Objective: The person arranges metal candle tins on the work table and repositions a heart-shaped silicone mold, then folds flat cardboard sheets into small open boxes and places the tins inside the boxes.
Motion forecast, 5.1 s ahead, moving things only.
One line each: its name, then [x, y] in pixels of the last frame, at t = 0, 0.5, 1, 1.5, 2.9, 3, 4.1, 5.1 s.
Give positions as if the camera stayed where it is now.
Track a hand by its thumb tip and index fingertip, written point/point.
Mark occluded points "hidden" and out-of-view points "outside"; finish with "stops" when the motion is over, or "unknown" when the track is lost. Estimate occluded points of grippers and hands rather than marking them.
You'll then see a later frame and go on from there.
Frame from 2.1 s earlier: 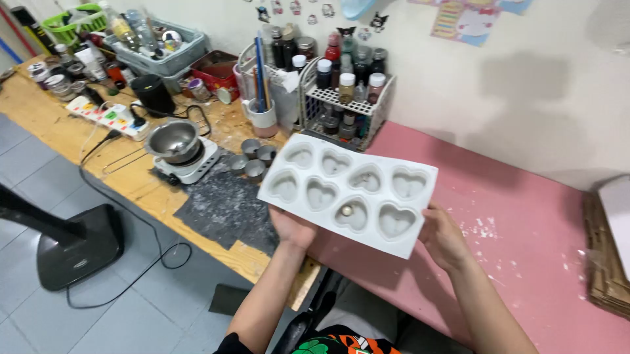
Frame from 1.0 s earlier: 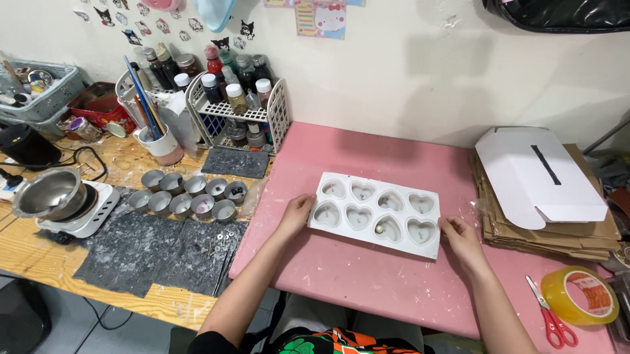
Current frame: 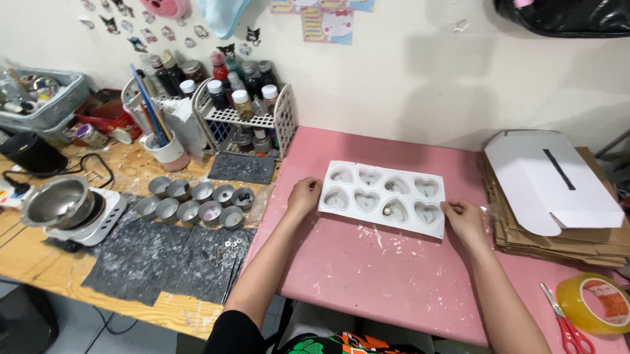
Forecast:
metal candle tin with black bow: [243, 198] [243, 198] [235, 192] [238, 184] [367, 236] [369, 237] [357, 234] [357, 234]
metal candle tin with yellow bead: [231, 216] [231, 216] [223, 212] [222, 212] [229, 211] [233, 211] [335, 230] [335, 230]
left hand: [320, 182]/[320, 183] [259, 213]/[260, 217] [226, 228]/[207, 218] [229, 226]/[209, 215] [242, 218]/[217, 204] [245, 218]/[220, 204] [293, 242]/[278, 214] [219, 213]/[199, 196]
right hand: [443, 204]/[446, 205] [325, 210]/[325, 201] [244, 203]/[236, 177] [237, 200]/[239, 174] [359, 252]/[374, 219] [361, 252]/[377, 220] [339, 255]/[351, 231] [228, 202]/[224, 180]

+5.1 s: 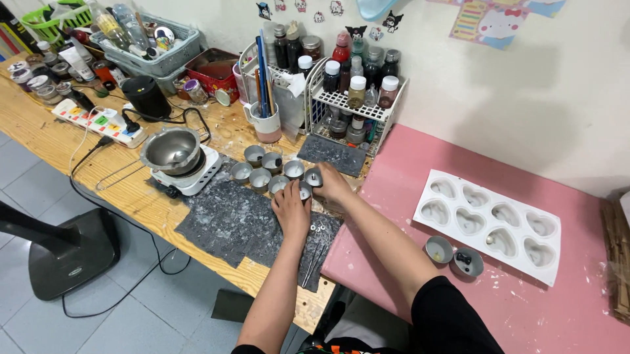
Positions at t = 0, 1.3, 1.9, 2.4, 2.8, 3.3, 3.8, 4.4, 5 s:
metal candle tin with small dark charm: [313, 178] [526, 303] [521, 294] [506, 284] stops
metal candle tin with pink charm: [302, 191] [496, 287] [492, 282] [483, 273] [476, 266] stops
metal candle tin with white pearl: [279, 185] [279, 185] [279, 185] [279, 185] [279, 185] [279, 186] [351, 213] [537, 324] [546, 313]
left hand: [309, 201]/[296, 180] [497, 303]/[516, 271] [499, 299]/[511, 269] [419, 268]/[413, 226] [271, 192]/[262, 191] [271, 191]/[268, 198] [342, 215]/[337, 218] [536, 321]/[519, 326] [544, 328]/[534, 333]
right hand: [314, 191]/[315, 168] [521, 316]/[543, 291] [514, 306]/[540, 285] [459, 263]/[485, 239] [302, 186]/[300, 182] [286, 188]/[292, 190] [362, 218]/[363, 228] [551, 339]/[541, 348] [561, 327]/[551, 340]

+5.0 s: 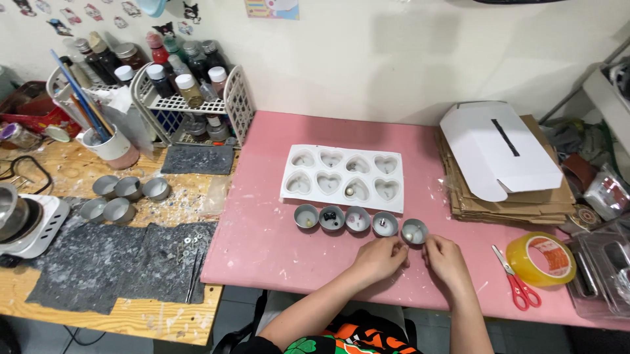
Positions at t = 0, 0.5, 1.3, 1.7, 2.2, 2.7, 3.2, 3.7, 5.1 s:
metal candle tin with white pearl: [413, 232] [401, 223] stops
metal candle tin with white charm: [156, 189] [156, 189] [161, 184] [157, 183] [253, 206] [253, 209] [244, 206] stops
left hand: [405, 246]/[403, 254] [213, 201]/[220, 202] [158, 188]/[163, 191] [155, 188]/[155, 179] [251, 210]/[254, 212] [244, 208]/[242, 201] [93, 209]/[88, 219] [121, 206]/[117, 212] [149, 188]/[139, 184]
right hand: [426, 239]/[424, 253] [240, 195]/[246, 202] [176, 176]/[176, 172] [177, 180]/[176, 172] [267, 201]/[267, 196] [260, 198]/[263, 194] [140, 203]/[140, 201] [137, 199]/[139, 199] [169, 212]/[185, 212]

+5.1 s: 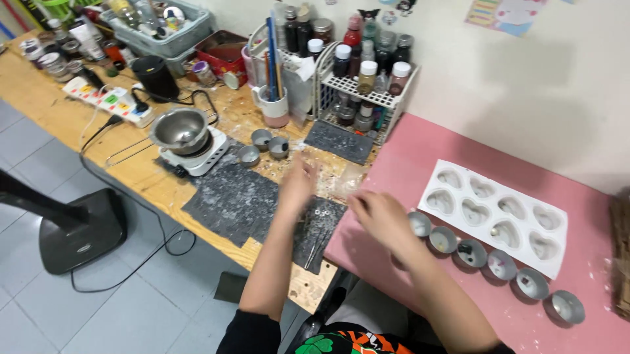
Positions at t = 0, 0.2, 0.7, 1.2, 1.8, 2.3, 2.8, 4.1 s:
metal candle tin with pale charm: [249, 154] [251, 153] [255, 151] [277, 151] [439, 244] [430, 261] stops
metal candle tin with black flower: [279, 147] [279, 147] [279, 147] [279, 147] [279, 147] [279, 147] [279, 147] [506, 290]
metal candle tin with black charm: [261, 138] [261, 138] [261, 138] [261, 138] [261, 138] [261, 138] [261, 138] [453, 284]
left hand: [318, 166]/[307, 157] [247, 148]/[243, 142] [250, 154]/[245, 148] [260, 147]/[261, 145] [419, 263]/[424, 236] [394, 254]/[391, 260] [267, 151]/[242, 129] [446, 300]/[455, 261]
right hand: [349, 201]/[355, 205] [288, 179]/[290, 172] [261, 160]/[262, 164] [279, 155]/[276, 156] [450, 256]/[451, 238] [448, 274]/[454, 265] [281, 176]/[294, 142] [492, 305]/[522, 272]

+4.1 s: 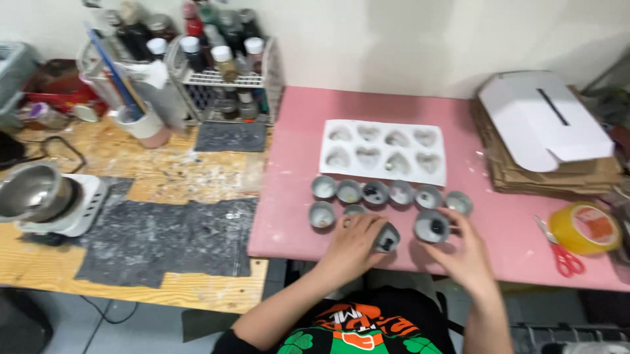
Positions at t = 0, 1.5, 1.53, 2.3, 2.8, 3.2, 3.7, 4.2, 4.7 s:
white heart-shaped silicone mold: [383, 150] [383, 150] [383, 150] [383, 150] [403, 158] [386, 154] [367, 151] [373, 150] [373, 150]
metal candle tin with yellow bead: [348, 192] [348, 192] [348, 192] [348, 192] [348, 192] [348, 192] [348, 192] [348, 192] [367, 193]
metal candle tin with white pearl: [458, 204] [476, 230] [472, 234] [456, 241] stops
metal candle tin with white charm: [324, 187] [324, 187] [324, 187] [324, 187] [324, 187] [324, 187] [324, 187] [347, 189] [345, 188]
metal candle tin with gold bead: [322, 214] [322, 214] [322, 214] [322, 214] [322, 214] [322, 214] [322, 214] [346, 214] [339, 215]
metal candle tin with pale charm: [353, 211] [353, 211] [353, 211] [353, 211] [353, 211] [353, 211] [353, 211] [353, 211] [369, 221]
metal candle tin with black charm: [385, 238] [405, 223] stops
left hand: [384, 254]/[383, 216] [426, 241]/[440, 221] [426, 241]/[440, 221] [383, 210]/[374, 179] [340, 157]/[337, 157] [322, 150]/[319, 152] [305, 153]/[301, 152] [361, 208]/[341, 174] [338, 204]/[341, 197]
right hand: [425, 244]/[442, 207] [459, 239]/[484, 216] [457, 243]/[481, 219] [457, 239]/[487, 212] [460, 187]/[453, 184] [441, 182]/[442, 177] [444, 186]/[438, 180] [408, 224]/[410, 188] [371, 213]/[369, 204]

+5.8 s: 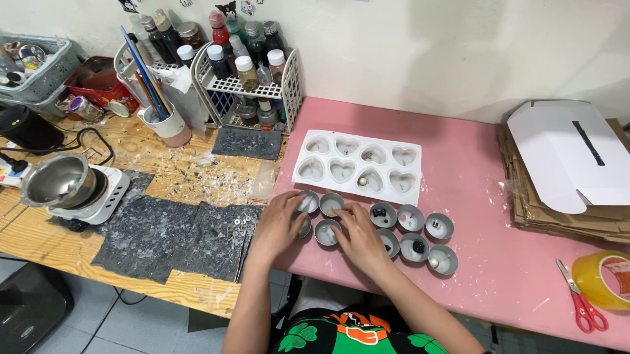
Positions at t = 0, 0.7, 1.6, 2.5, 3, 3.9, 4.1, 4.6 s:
metal candle tin with black bow: [383, 214] [383, 214] [360, 210] stops
metal candle tin with small dark charm: [439, 226] [439, 226] [439, 226] [439, 226] [441, 224] [421, 222] [421, 222] hidden
metal candle tin with pink charm: [411, 218] [411, 218] [411, 218] [411, 218] [410, 214] hidden hidden [383, 213]
metal candle tin with white pearl: [442, 261] [442, 261] [442, 261] [442, 261] [440, 257] [418, 255] stops
metal candle tin with black flower: [414, 248] [414, 248] [414, 248] [392, 246] [402, 248] hidden hidden hidden
metal candle tin with black charm: [388, 243] [388, 243] [359, 236] stops
flat white cardboard box blank: [573, 154] [573, 154] [573, 154] [573, 154] [573, 154] [573, 154] [573, 154] [580, 143]
left hand: [305, 217]/[304, 199] [332, 223]/[333, 203] [330, 220]/[330, 214] [390, 230]/[390, 205] [427, 243]/[431, 217] [413, 233]/[414, 209] [408, 230]/[410, 209] [451, 225]/[451, 206]
right hand: [332, 232]/[332, 215] [343, 250]/[347, 214] [359, 230]/[362, 219] [383, 265]/[404, 227] [442, 239]/[457, 219] [450, 233]/[457, 221] [533, 227]/[550, 229] [583, 180]/[575, 176]

